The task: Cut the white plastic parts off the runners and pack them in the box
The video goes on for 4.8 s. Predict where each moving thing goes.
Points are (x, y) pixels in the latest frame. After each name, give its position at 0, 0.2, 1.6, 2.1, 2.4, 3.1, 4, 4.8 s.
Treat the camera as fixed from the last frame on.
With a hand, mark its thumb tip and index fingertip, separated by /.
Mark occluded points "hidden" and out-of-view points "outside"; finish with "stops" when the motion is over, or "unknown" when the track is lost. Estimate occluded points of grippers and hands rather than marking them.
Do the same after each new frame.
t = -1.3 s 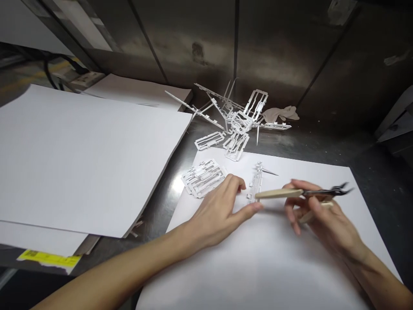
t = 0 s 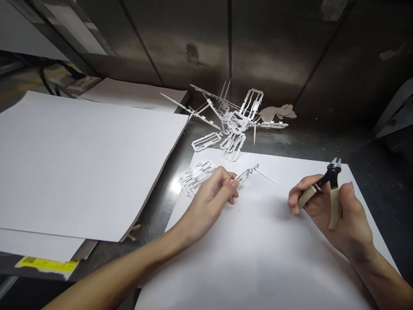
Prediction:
cutting pliers with beige handles: (328, 184) (306, 186) (280, 197) (278, 198) (278, 198) (283, 194) (291, 205) (356, 231)
white plastic frame part: (240, 178) (238, 188) (250, 194) (249, 195) (250, 196) (252, 194) (252, 205) (269, 222)
small curved white plastic runner: (258, 170) (262, 162) (280, 180) (280, 178) (280, 180) (284, 178) hidden (260, 198)
left hand: (238, 178)/(228, 191) (234, 173)/(225, 188) (248, 201)/(255, 178) (249, 202)/(255, 179) (250, 205)/(254, 181) (251, 209)/(239, 173) (243, 208)/(237, 189) (256, 227)/(262, 217)
right hand: (340, 180)/(296, 189) (315, 188)/(286, 193) (282, 206)/(273, 200) (281, 206)/(271, 202) (280, 205)/(270, 200) (285, 200)/(282, 215) (286, 217)/(281, 204) (300, 224)/(303, 228)

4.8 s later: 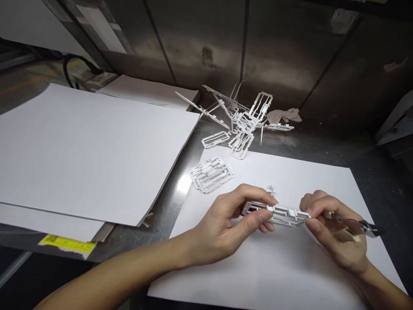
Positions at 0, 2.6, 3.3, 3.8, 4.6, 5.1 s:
cutting pliers with beige handles: (356, 226) (313, 183) stops
stack of white plastic frames: (211, 175) hidden hidden outside outside outside

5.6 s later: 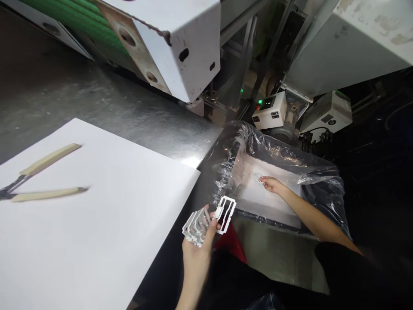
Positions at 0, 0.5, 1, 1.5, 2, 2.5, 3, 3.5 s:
stack of white plastic frames: (199, 226) (198, 230) (199, 229) (208, 223) (203, 227) (207, 232) (213, 232) (218, 230)
left hand: (215, 218)/(204, 207) (215, 223)/(205, 211) (215, 222)/(207, 210) (224, 219)/(220, 210) (205, 222)/(214, 212) (201, 224)/(218, 214) (217, 223)/(228, 215) (217, 221)/(226, 218)
right hand: (258, 174)/(258, 174) (252, 167)/(254, 166) (250, 165)/(252, 164) (255, 197)/(253, 192) (263, 169)/(263, 170) (257, 166)/(258, 166) (230, 226)/(220, 199) (229, 227)/(220, 205)

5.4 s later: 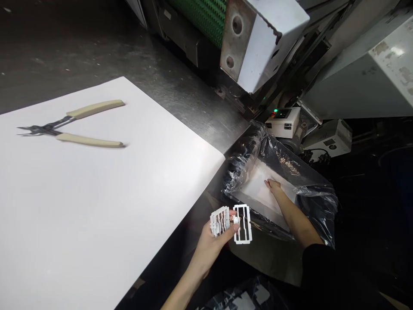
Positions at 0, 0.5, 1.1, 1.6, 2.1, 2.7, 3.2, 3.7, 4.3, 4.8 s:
stack of white plastic frames: (221, 221) (220, 221) (221, 221) (221, 213) (229, 221) (241, 208) (246, 204) (246, 203) (249, 203) (246, 207)
left hand: (239, 223)/(234, 213) (239, 223)/(233, 214) (237, 221)/(235, 214) (231, 211)/(231, 204) (229, 212)/(238, 207) (241, 202)/(244, 203) (247, 198)/(249, 199) (248, 197)/(247, 198) (249, 206)/(246, 217) (246, 207)/(243, 221)

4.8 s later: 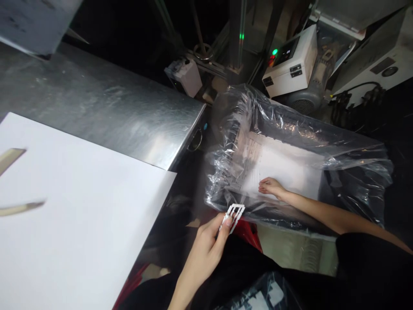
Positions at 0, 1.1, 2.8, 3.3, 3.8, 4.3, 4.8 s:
stack of white plastic frames: (234, 216) (263, 182) hidden hidden hidden hidden hidden
left hand: (230, 220)/(231, 234) (239, 222)/(241, 210) outside outside outside outside unknown
right hand: (258, 182)/(257, 182) (265, 180)/(265, 177) unknown

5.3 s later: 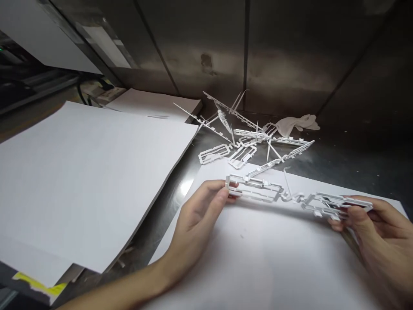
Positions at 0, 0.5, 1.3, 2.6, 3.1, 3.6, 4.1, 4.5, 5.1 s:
cutting pliers with beige handles: (348, 234) (348, 234) (348, 234) (348, 234) (348, 234) (348, 234) (348, 234) (348, 234) (341, 220)
white runner with two plastic frames: (292, 197) (304, 215) (301, 223) (289, 215) (295, 210) (304, 217) (298, 218) (296, 239) (286, 214)
left hand: (226, 190)/(233, 190) (226, 209)/(232, 219) (217, 192)/(215, 205) unknown

